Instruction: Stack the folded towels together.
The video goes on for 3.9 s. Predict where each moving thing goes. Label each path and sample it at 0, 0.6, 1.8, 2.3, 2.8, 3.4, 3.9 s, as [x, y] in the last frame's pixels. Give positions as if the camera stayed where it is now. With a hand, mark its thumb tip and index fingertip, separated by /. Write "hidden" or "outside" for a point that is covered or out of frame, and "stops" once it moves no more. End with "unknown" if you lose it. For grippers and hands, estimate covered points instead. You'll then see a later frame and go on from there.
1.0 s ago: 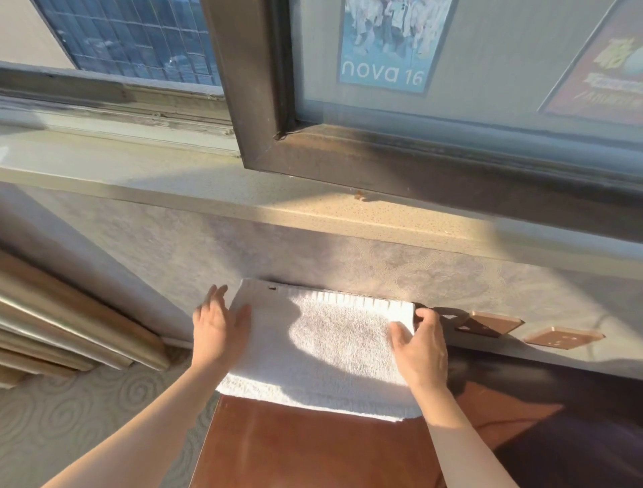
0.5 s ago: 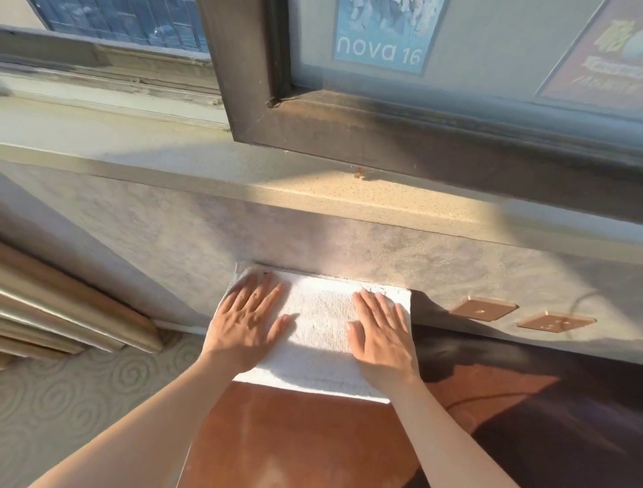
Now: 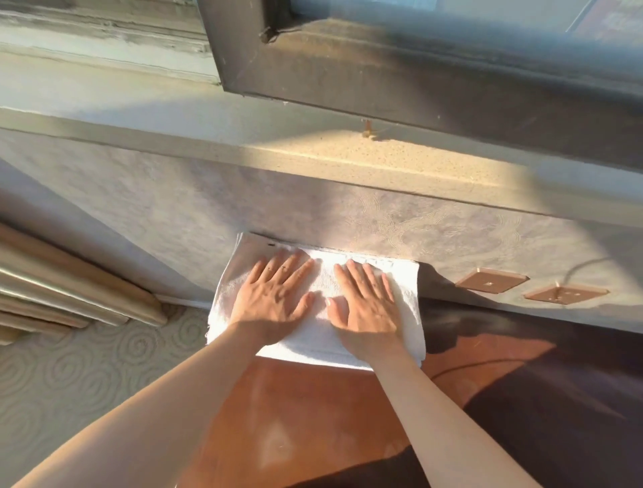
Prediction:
left hand: [311, 290]/[311, 257] [275, 343]/[275, 305] [302, 290]/[298, 259] [273, 287]/[274, 264] [379, 307]/[382, 272] [380, 307]/[382, 272] [299, 299]/[297, 267]
right hand: [333, 301]/[338, 268] [334, 356]/[340, 307] [333, 287]/[346, 261] [381, 293]/[393, 264] [404, 300]/[377, 304] [420, 279]/[383, 282] [353, 309]/[368, 274]

